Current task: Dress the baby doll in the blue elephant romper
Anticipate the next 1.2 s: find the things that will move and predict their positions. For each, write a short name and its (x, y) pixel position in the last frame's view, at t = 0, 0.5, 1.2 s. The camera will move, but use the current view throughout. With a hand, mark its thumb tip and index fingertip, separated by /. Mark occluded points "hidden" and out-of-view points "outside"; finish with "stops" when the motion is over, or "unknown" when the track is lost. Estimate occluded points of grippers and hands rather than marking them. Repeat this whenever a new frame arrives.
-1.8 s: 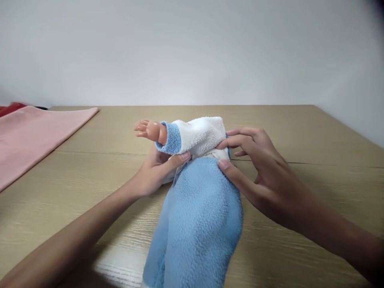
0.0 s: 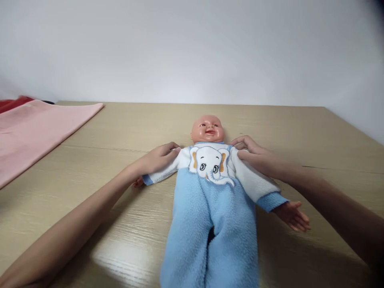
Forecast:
baby doll in blue elephant romper: (211, 182) (204, 181) (203, 180)
right hand: (232, 153)/(230, 147) (228, 156)/(220, 150) (229, 156)/(223, 149)

